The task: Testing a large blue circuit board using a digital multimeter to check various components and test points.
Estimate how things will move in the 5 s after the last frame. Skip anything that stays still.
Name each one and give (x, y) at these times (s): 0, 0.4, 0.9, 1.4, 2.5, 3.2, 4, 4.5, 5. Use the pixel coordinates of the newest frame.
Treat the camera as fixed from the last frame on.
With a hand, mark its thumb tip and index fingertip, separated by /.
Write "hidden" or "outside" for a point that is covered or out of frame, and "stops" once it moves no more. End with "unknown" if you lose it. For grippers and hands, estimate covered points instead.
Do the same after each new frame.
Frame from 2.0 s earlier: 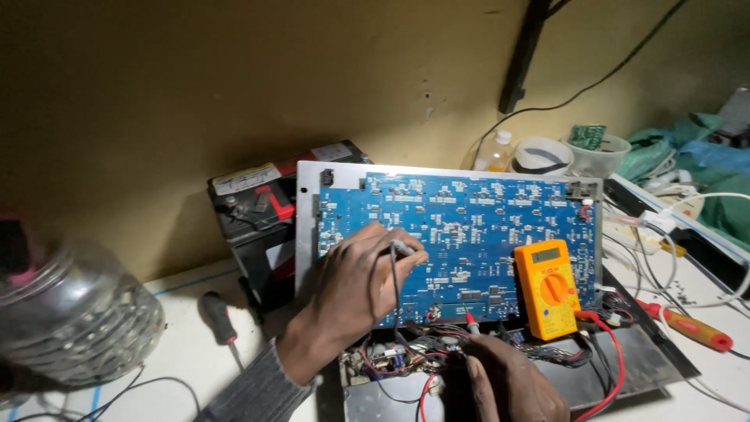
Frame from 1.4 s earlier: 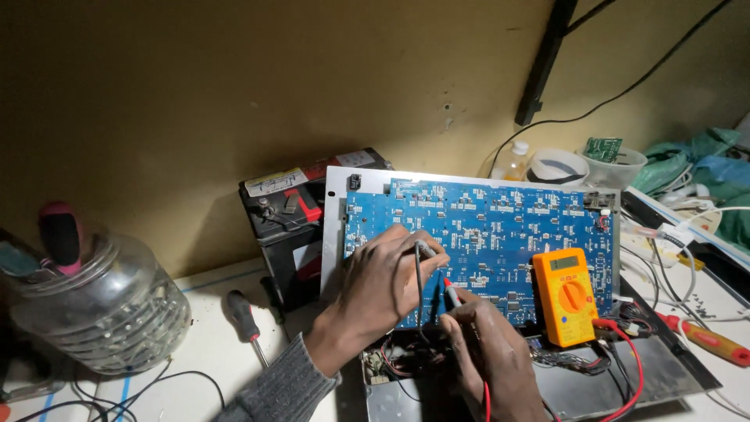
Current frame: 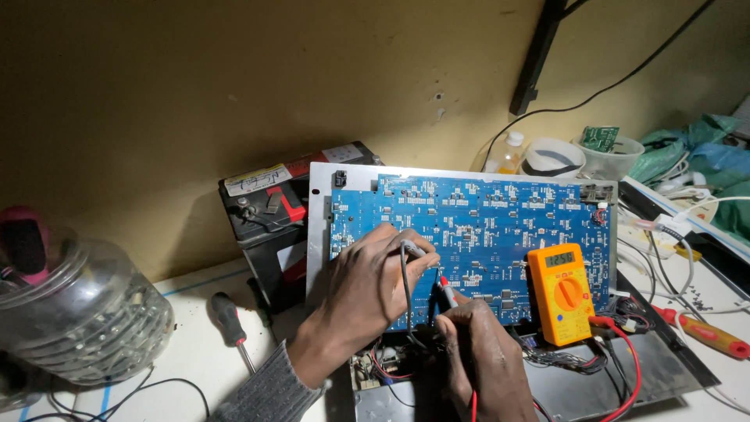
grey test probe with red tip and red lead: (450, 295) (450, 295) (457, 297) (584, 281) (412, 312) (418, 319) (411, 316) stops
grey test probe with black lead: (414, 249) (413, 249) (411, 250) (416, 258) (324, 333) (341, 309) (346, 303) stops
left hand: (430, 258)/(429, 257) (431, 256)/(430, 258) (430, 256)/(431, 259) (439, 261)/(436, 261) (363, 317)/(365, 304) (377, 298)/(375, 280) (380, 293)/(380, 278) stops
right hand: (441, 322)/(444, 328) (437, 323)/(442, 330) (455, 317)/(451, 326) (549, 290)/(565, 261) (407, 352)/(399, 319) (401, 356)/(404, 344) (404, 365)/(391, 319) stops

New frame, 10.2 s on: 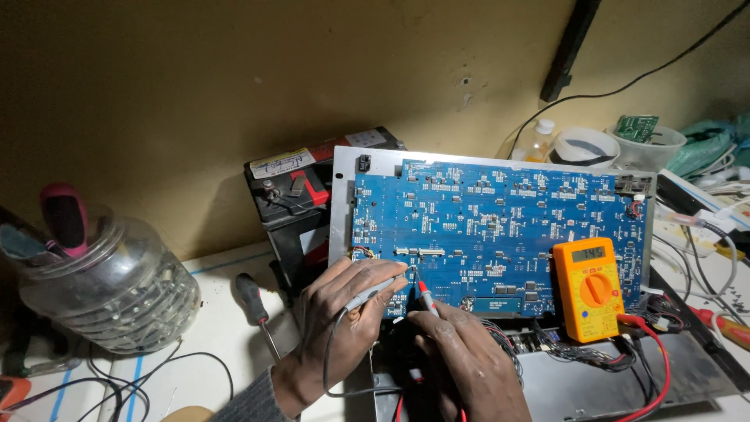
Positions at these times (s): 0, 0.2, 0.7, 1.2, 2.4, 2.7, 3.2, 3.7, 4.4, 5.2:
yellow digital multimeter: (589, 288) (589, 288) (589, 288) (593, 286) outside stops
grey test probe with red tip and red lead: (429, 302) (427, 302) (426, 307) (624, 293) (720, 276) (668, 270) (668, 278) (670, 279) (688, 293) (712, 342)
grey test probe with black lead: (370, 293) (370, 292) (363, 288) (355, 282) (482, 197) (379, 187) (346, 203) (344, 196) (371, 205) (523, 290)
left hand: (402, 280)/(406, 271) (404, 282)/(406, 269) (396, 276)/(404, 268) (403, 278)/(409, 265) (531, 185)/(522, 172) (410, 155)/(403, 138) (372, 177)/(360, 159) (376, 175)/(367, 147) (407, 187)/(405, 170) (564, 297)/(562, 285)
right hand: (422, 348)/(408, 312) (422, 354)/(408, 313) (416, 359)/(406, 310) (555, 310)/(619, 267) (705, 259)/(685, 254) (634, 253)/(651, 258) (646, 251)/(646, 266) (653, 262)/(658, 256) (663, 266)/(671, 267) (713, 320)/(665, 327)

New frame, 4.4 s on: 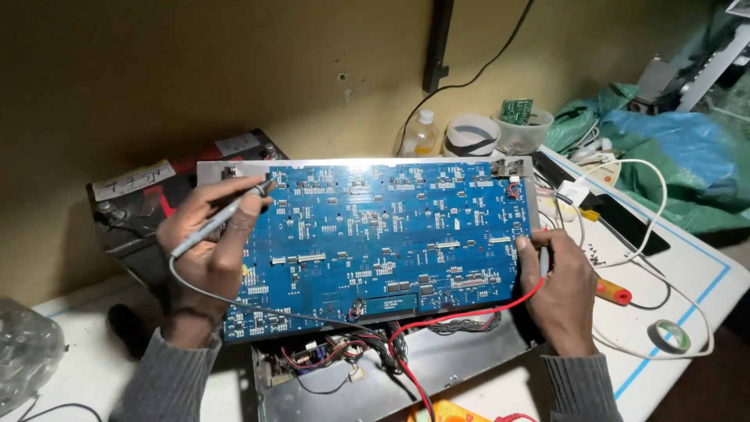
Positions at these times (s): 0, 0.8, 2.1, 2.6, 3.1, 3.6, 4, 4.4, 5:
yellow digital multimeter: (451, 414) (451, 414) (451, 414) (520, 407) (572, 402) (544, 266) (539, 280) stops
grey test probe with red tip and red lead: (544, 260) (550, 304) (488, 348) (567, 390) outside (585, 303) (591, 340) (477, 370) (466, 365)
grey test probe with black lead: (218, 220) (391, 283) (394, 312) (392, 305) stops
left hand: (255, 197)/(255, 178) (426, 284)/(427, 273) (417, 311)/(424, 292) (426, 305)/(424, 289) (429, 307)/(432, 293) (428, 309)/(429, 297) stops
right hand: (522, 240)/(532, 238) (548, 285)/(519, 296) (454, 323)/(464, 327) unknown

